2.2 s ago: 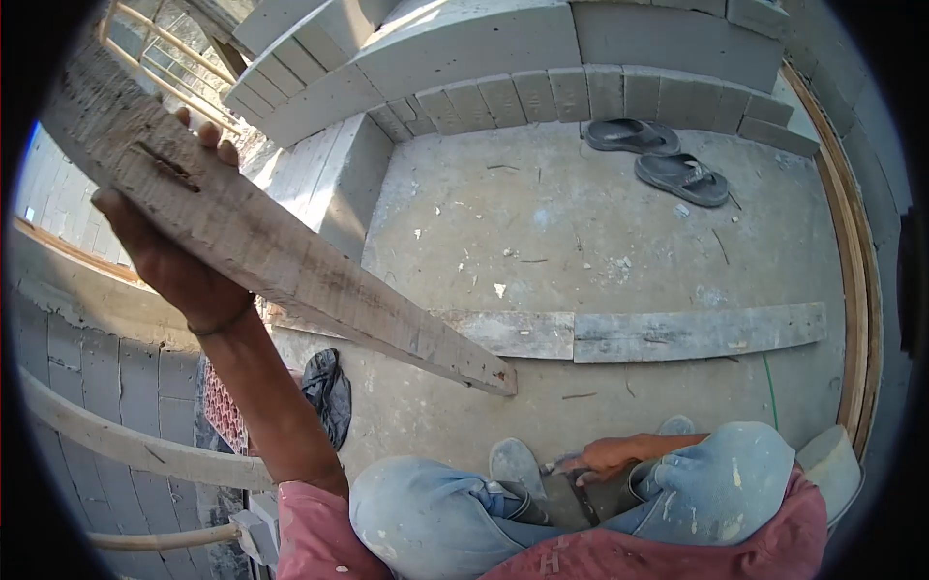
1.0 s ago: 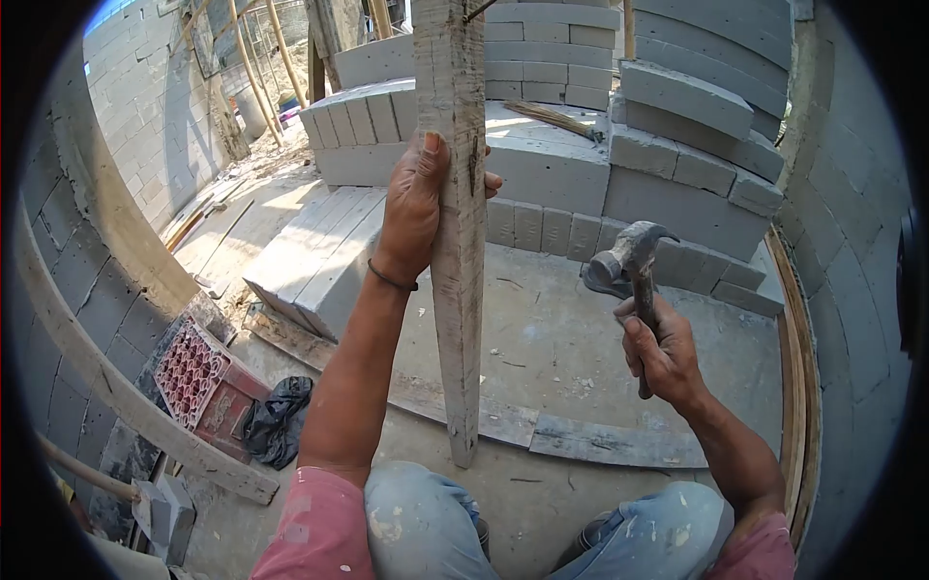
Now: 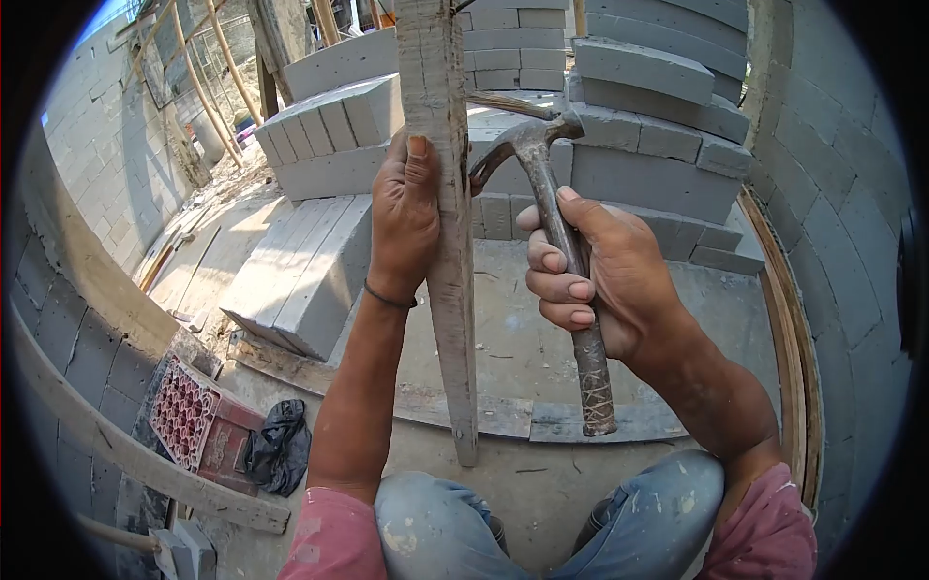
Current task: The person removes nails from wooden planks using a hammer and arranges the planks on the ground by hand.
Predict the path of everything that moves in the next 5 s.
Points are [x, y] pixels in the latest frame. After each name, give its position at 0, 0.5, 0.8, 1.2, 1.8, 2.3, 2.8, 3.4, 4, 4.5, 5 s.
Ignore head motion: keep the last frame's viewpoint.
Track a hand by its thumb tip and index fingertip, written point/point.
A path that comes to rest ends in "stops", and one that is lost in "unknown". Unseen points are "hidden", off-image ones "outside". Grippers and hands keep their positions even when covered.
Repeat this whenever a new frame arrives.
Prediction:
wooden plank with protruding nails: [450, 232] [427, 228] [404, 223] [449, 212] [455, 216] [403, 257] [383, 244] [471, 182] [302, 403] [349, 466] [365, 483]
claw hammer: [562, 246] [533, 243] [535, 207] [549, 166] [550, 161] [609, 314] [653, 362] stops
left hand: [423, 134]/[457, 140] [385, 138]/[427, 142] [356, 136]/[407, 143] [408, 127]/[466, 135] [412, 131]/[471, 134] [390, 183]/[390, 180] [364, 194]/[362, 190] [473, 214]/[437, 195] [293, 420]/[246, 373] [273, 475]/[215, 414] [307, 542]/[232, 450]
right hand: [570, 186]/[528, 216] [528, 204]/[508, 246] [532, 192]/[516, 232] [552, 129]/[530, 179] [549, 143]/[538, 186] [617, 325]/[631, 327] [660, 368]/[663, 362] [654, 387]/[655, 383] [656, 361]/[659, 368] [551, 438]/[539, 392] [537, 437]/[529, 392]

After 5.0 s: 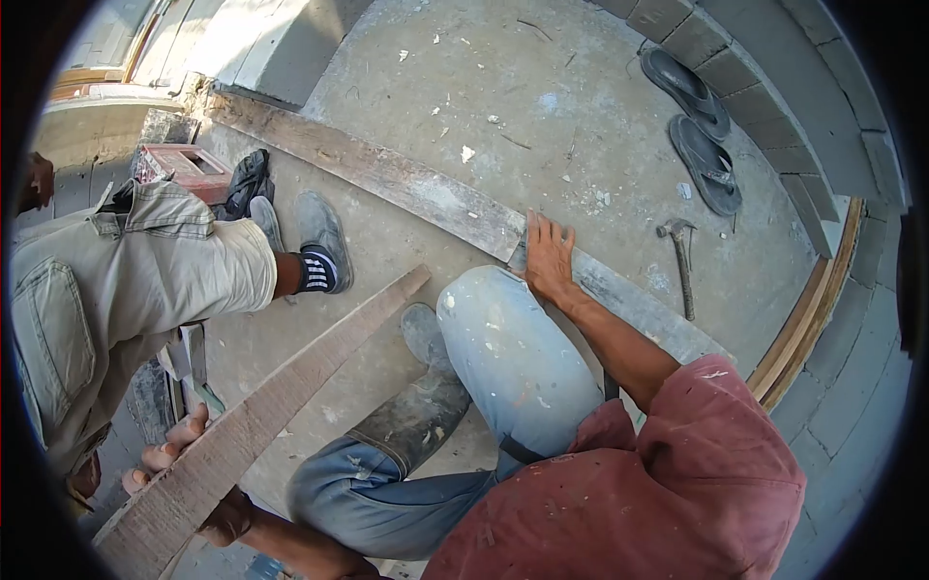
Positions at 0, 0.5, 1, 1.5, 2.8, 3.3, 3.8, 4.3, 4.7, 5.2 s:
wooden plank with protruding nails: [254, 423] [259, 448] [268, 450] [266, 460] [163, 544] [139, 511] [119, 478] [103, 445] [107, 448] [144, 428]
left hand: [211, 543]/[134, 457] [213, 531]/[176, 493] [199, 525]/[185, 498] [198, 533]/[193, 510] [168, 525]/[162, 485] unknown
right hand: [517, 267]/[531, 210] [513, 255]/[530, 207] [515, 263]/[520, 211] [524, 269]/[500, 235] [524, 234]/[521, 203] unknown

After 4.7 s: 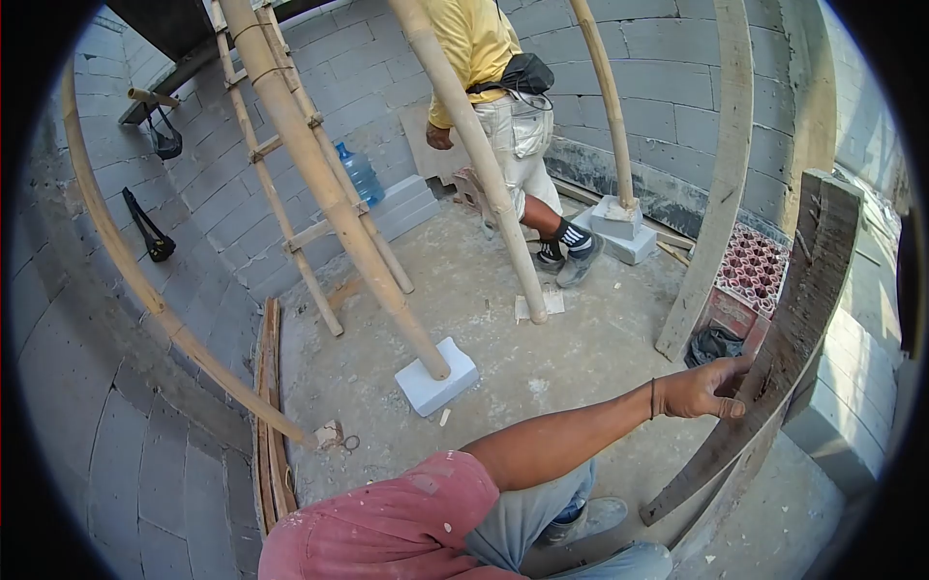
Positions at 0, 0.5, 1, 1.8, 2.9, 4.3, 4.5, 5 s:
wooden plank with protruding nails: [777, 362] [743, 374] [718, 380] hidden [701, 396] [702, 387] [707, 389] [712, 392]
brownish weathered plank: [733, 486] [733, 486] [761, 464] [759, 514] [746, 498] stops
left hand: [742, 416]/[777, 365] [737, 380]/[751, 348] [713, 330]/[727, 313] unknown
right hand: [666, 558]/[695, 556] [647, 576]/outside outside outside outside stops

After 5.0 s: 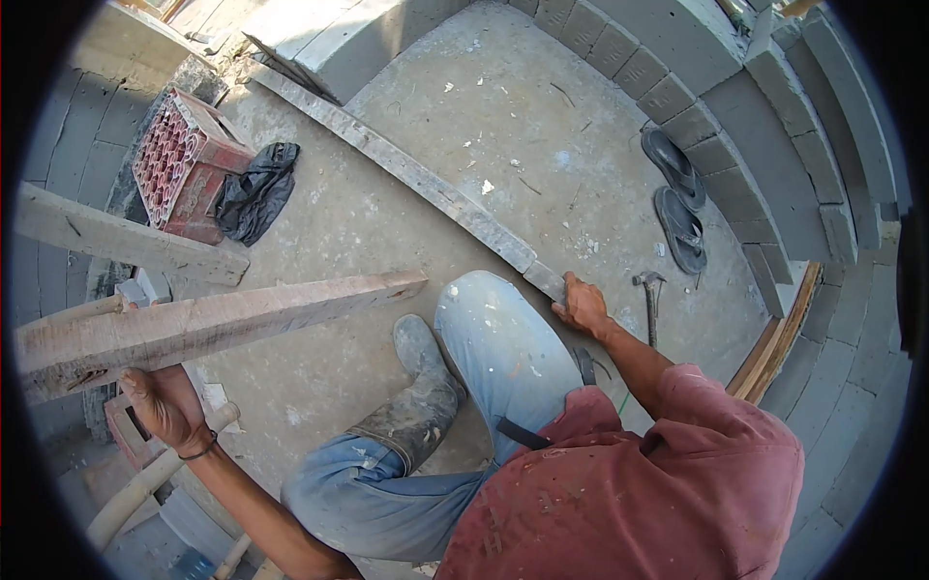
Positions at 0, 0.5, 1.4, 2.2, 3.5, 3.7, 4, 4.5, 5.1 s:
wooden plank with protruding nails: [211, 325] [192, 324] [188, 311] [163, 256] [124, 303] [120, 272] [175, 132] [472, 169] [495, 221]
brownish weathered plank: [399, 162] [399, 162] [399, 162] [399, 162] [360, 170] [399, 187] stops
gray weathered plank: [559, 290] [626, 339] [630, 339] [623, 352] [601, 348] stops
left hand: [121, 371]/[119, 317] [117, 361]/[117, 305] [121, 350]/[110, 291] [146, 288]/[130, 211] [123, 329]/[106, 275] [119, 299]/[111, 238] [154, 162]/[171, 103] [468, 167]/[465, 166] [480, 217]/[469, 185]
right hand: [555, 303]/[569, 283] [557, 306]/[572, 285] [565, 301]/[580, 281] [545, 316]/[572, 271] [479, 270]/[470, 237] [497, 270]/[494, 233] [562, 284]/[580, 255] [566, 317]/[598, 289] [566, 318]/[602, 294]

